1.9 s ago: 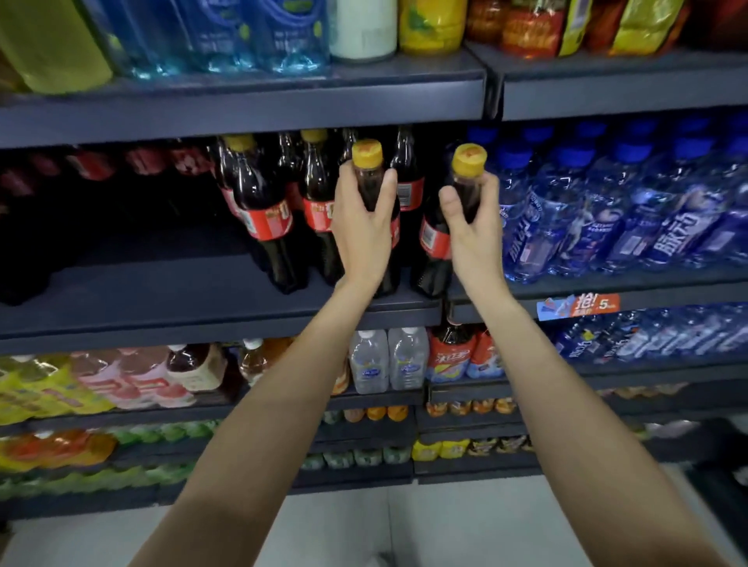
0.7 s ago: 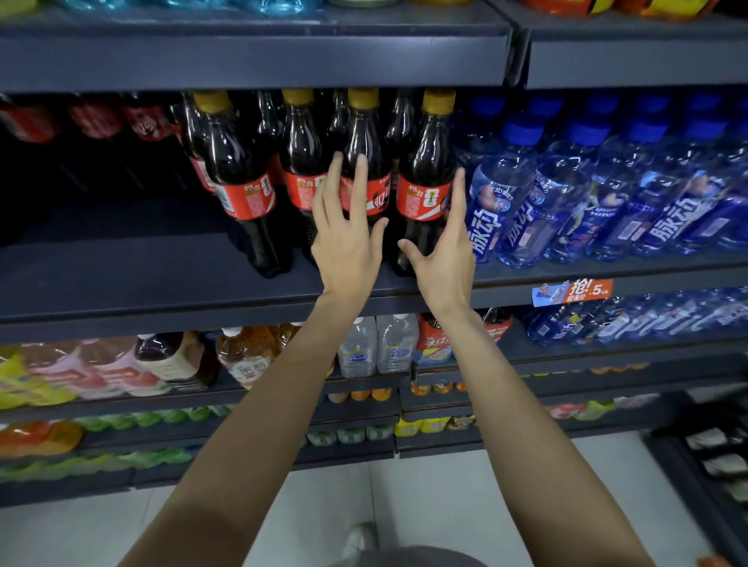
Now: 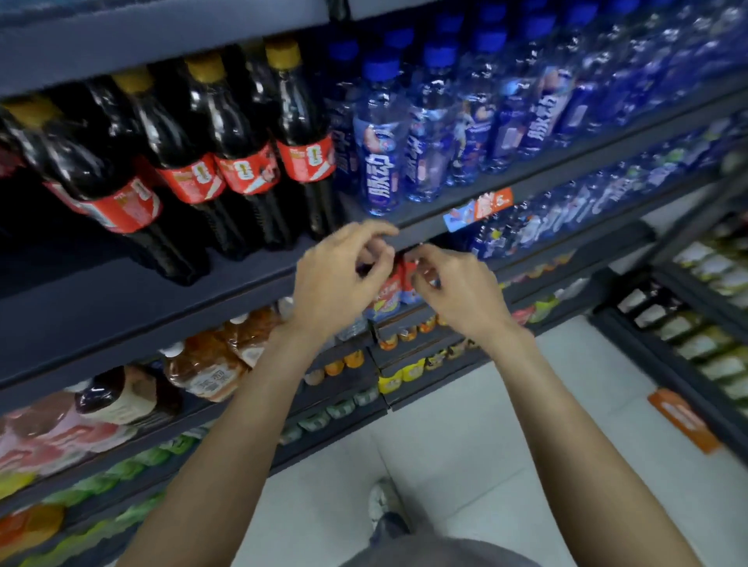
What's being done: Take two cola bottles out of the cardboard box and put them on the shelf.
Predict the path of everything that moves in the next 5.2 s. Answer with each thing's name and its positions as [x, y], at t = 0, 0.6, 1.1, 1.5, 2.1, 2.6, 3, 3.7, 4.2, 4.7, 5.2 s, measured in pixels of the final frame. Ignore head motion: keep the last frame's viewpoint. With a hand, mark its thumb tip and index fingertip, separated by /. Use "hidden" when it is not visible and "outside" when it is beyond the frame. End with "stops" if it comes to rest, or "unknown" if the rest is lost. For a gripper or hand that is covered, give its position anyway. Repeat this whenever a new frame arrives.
cola bottle with yellow cap: hidden outside outside outside outside outside outside outside outside [274, 548] outside
left hand: [386, 244]/[393, 230] outside outside outside outside outside outside outside outside outside outside
right hand: [413, 272]/[409, 255] outside outside outside outside outside outside outside outside [212, 554]/[200, 487] outside

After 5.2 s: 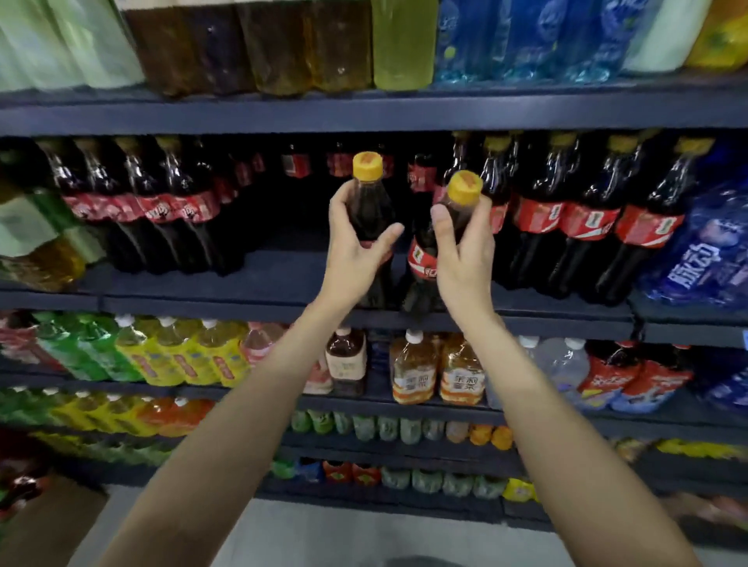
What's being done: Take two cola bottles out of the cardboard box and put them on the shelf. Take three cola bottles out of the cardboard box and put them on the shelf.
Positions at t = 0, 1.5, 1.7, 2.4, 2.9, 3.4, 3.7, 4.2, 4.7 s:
cola bottle with yellow cap: [373, 234] [384, 188] stops
cola bottle with yellow cap: [435, 248] [412, 208] stops
left hand: [397, 224]/[353, 185] [391, 227]/[367, 189] [379, 236]/[356, 204] outside unknown
right hand: [436, 204]/[446, 201] [398, 253]/[441, 219] [398, 261]/[440, 226] outside unknown

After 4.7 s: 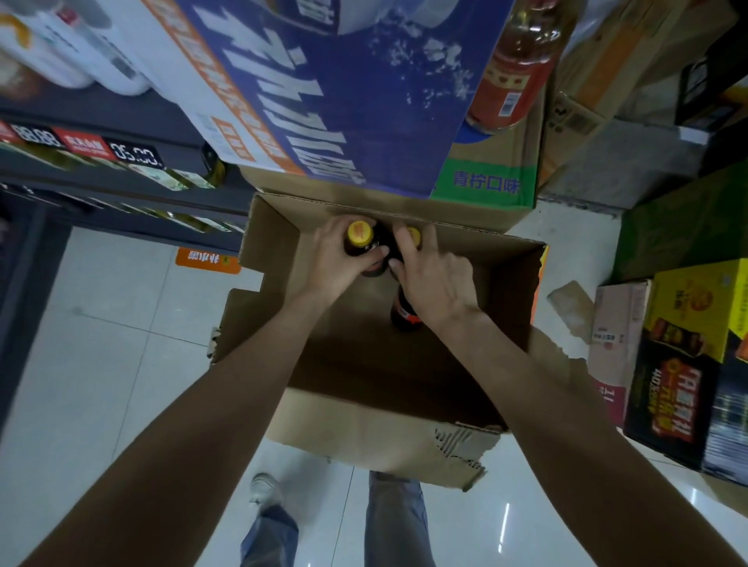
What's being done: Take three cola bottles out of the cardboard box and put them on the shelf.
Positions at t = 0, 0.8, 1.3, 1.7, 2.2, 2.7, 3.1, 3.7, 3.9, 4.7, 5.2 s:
cola bottle with yellow cap: [367, 247] [45, 437] outside hidden hidden hidden hidden hidden hidden hidden hidden
cola bottle with yellow cap: [403, 243] [217, 341] outside outside hidden hidden hidden hidden hidden hidden hidden
cola bottle with yellow cap: [408, 306] [330, 408] outside outside hidden hidden hidden hidden hidden hidden hidden
left hand: [384, 250]/[372, 225] outside unknown
right hand: [393, 253]/[401, 219] [148, 393]/[156, 330] outside unknown

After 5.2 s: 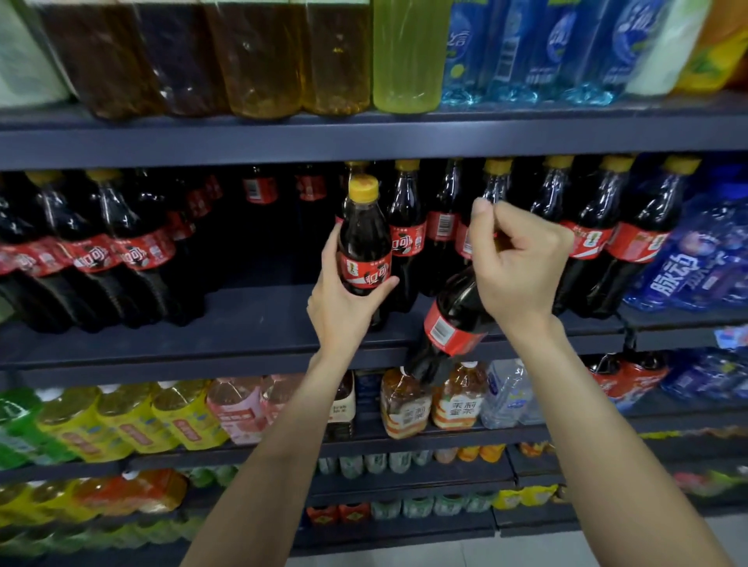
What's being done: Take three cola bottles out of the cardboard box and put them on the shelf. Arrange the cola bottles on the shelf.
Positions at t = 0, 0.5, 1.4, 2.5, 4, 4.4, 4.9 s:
cola bottle with yellow cap: [456, 321] [442, 276] [437, 248] [450, 247] stops
cola bottle with yellow cap: [311, 187] [311, 187] [311, 187] [311, 187] [311, 187] [309, 186] [266, 192]
left hand: [399, 276]/[336, 223] [400, 281]/[341, 230] [381, 310]/[329, 256] [225, 299]/[216, 283] [220, 277]/[220, 254] [298, 228]/[284, 188] [248, 248]/[240, 210]
right hand: [483, 198]/[491, 252] [452, 156]/[467, 198] [420, 289]/[466, 238] [301, 309]/[294, 297] [277, 231]/[283, 208] [301, 225]/[325, 193] [267, 236]/[286, 191]

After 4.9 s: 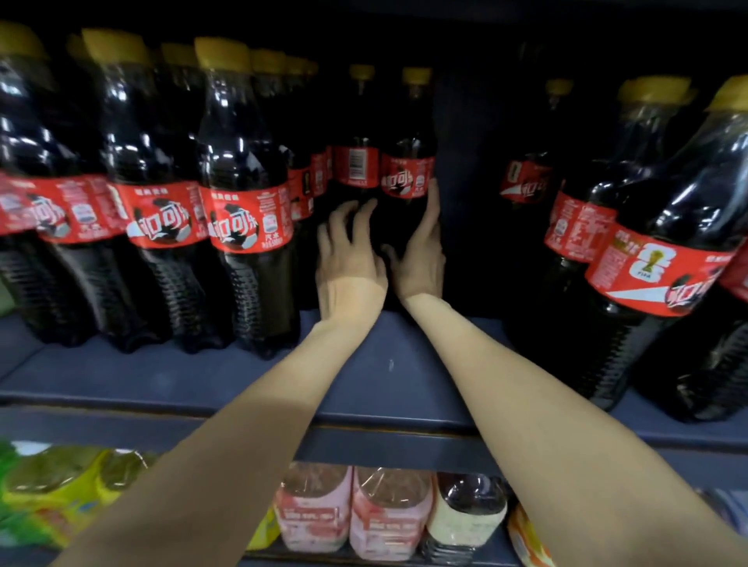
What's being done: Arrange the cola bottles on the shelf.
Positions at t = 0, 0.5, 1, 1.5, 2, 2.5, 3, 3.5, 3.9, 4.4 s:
cola bottle with yellow cap: [582, 227] [582, 227] [582, 227] [582, 227] [582, 227] [582, 227] [582, 227] [529, 231] [456, 224] [363, 181]
cola bottle with yellow cap: [657, 269] [657, 269] [657, 269] [657, 269] [657, 269] [657, 269] [657, 269] [645, 268] [555, 252] [463, 203]
cola bottle with yellow cap: [407, 175] [410, 167] [435, 170] [422, 170] [412, 168] [415, 167] stops
cola bottle with yellow cap: [356, 166] [361, 163] [388, 167] [367, 167] [362, 165] [365, 165] [373, 154] [373, 154] [373, 154] hidden
left hand: [369, 252]/[369, 196] [360, 242]/[353, 192] [384, 233]/[354, 197] [383, 219]/[336, 188] [378, 227]/[333, 188] [382, 225]/[363, 203] [553, 308]/[523, 244] [552, 296]/[477, 230] [478, 284]/[407, 228] [380, 241]/[321, 190]
right hand: [390, 240]/[435, 178] [392, 239]/[432, 177] [411, 241]/[460, 177] [410, 241]/[450, 176] [402, 241]/[440, 175] [417, 261]/[429, 206] [636, 343]/[728, 321] [589, 334]/[693, 277] [508, 319]/[595, 253] [434, 257]/[492, 202]

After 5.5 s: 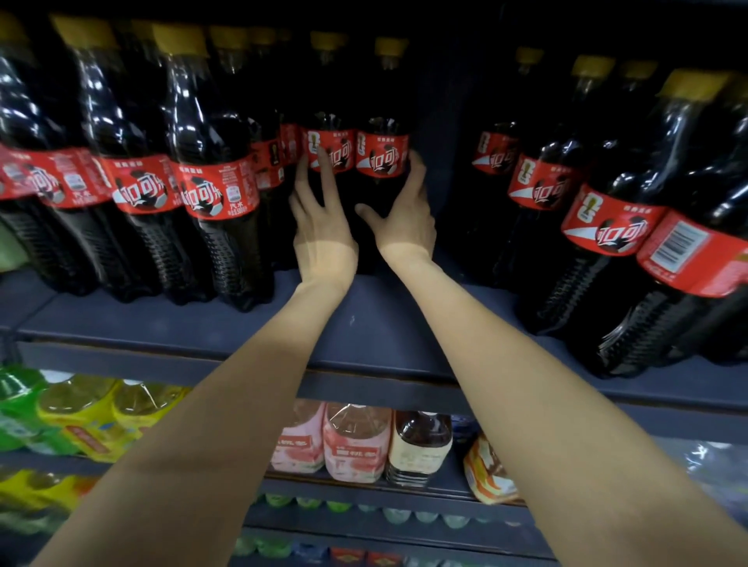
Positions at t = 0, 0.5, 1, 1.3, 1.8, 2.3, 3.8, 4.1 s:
cola bottle with yellow cap: [542, 182] [542, 182] [542, 182] [542, 182] [542, 182] [542, 182] [543, 181] [460, 184]
cola bottle with yellow cap: [609, 220] [609, 220] [604, 221] [540, 225] [312, 176] [324, 167] [314, 165] [314, 165]
cola bottle with yellow cap: [692, 254] [692, 254] [676, 256] [636, 259] [419, 190] [396, 179] [372, 171] [372, 171]
left hand: [334, 225]/[317, 151] [519, 231]/[485, 167] [613, 281]/[558, 199] [558, 283]/[505, 207] [342, 218]/[283, 177] [352, 242]/[290, 163] [555, 222]/[498, 158] [480, 225]/[418, 166]
right hand: [361, 206]/[411, 151] [581, 288]/[632, 247] [613, 294]/[741, 271] [578, 302]/[686, 263] [373, 230]/[456, 194] [376, 249]/[426, 177] [556, 266]/[587, 207] [530, 239]/[572, 200]

